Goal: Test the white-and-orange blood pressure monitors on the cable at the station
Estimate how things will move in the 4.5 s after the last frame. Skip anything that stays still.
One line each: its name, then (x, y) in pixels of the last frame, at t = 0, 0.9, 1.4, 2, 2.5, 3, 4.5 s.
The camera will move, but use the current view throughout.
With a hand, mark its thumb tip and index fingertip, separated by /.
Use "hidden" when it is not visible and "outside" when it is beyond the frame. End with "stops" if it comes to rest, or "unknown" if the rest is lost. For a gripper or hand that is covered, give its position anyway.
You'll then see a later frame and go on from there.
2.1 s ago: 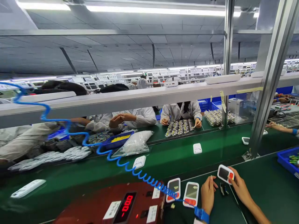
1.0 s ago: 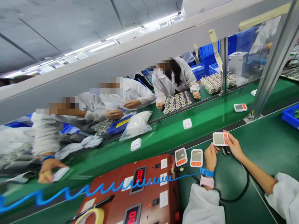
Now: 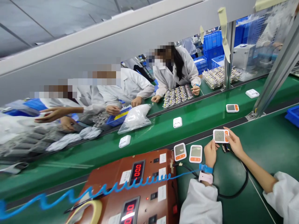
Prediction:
white-and-orange blood pressure monitor: (221, 136) outside hidden hidden hidden hidden hidden
white-and-orange blood pressure monitor: (232, 108) (232, 108) (232, 108) (202, 120) (210, 130) (217, 132) (217, 132)
left hand: (213, 139)/(219, 147) (213, 139)/(219, 141) (212, 138)/(219, 141) (212, 139)/(221, 141) (213, 138)/(218, 138) (214, 139)/(218, 145) (214, 139)/(218, 146)
right hand: (225, 135)/(223, 128) outside unknown

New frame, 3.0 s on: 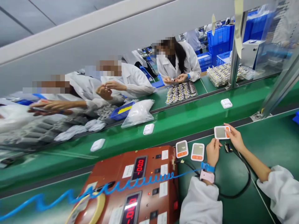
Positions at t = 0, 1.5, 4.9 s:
white-and-orange blood pressure monitor: (222, 132) (222, 133) outside
left hand: (217, 139)/(221, 145) (217, 139)/(221, 145) (217, 138)/(219, 138)
right hand: (226, 130)/(224, 124) (225, 130)/(224, 124) outside

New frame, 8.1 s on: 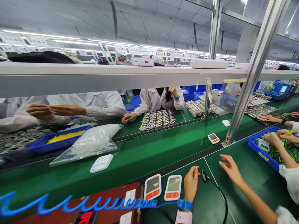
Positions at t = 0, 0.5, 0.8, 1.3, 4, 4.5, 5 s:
white-and-orange blood pressure monitor: (214, 138) (204, 141) (206, 141) (216, 147) hidden hidden hidden
right hand: (220, 165)/(219, 159) (206, 143)/(207, 138) (212, 140)/(211, 136) (220, 147)/(217, 137) unknown

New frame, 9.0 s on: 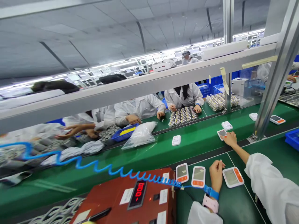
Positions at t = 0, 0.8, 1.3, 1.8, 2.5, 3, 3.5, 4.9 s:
white-and-orange blood pressure monitor: (223, 134) (222, 141) (238, 140) (232, 140) (231, 140) (228, 139) (226, 139) (240, 142)
right hand: (221, 135)/(225, 132) (228, 141)/(227, 131) (235, 145)/(229, 136) (235, 144)/(230, 135) (235, 144)/(230, 134) (235, 145)/(230, 135) (235, 147)/(229, 136) (252, 142)/(250, 136)

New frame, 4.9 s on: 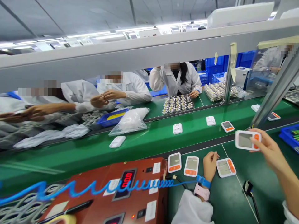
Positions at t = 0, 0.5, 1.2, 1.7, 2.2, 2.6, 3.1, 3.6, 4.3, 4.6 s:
white-and-orange blood pressure monitor: (228, 126) (228, 126) (228, 126) (202, 130) (219, 137) (228, 139) (231, 140) (231, 139) (246, 137) (292, 132)

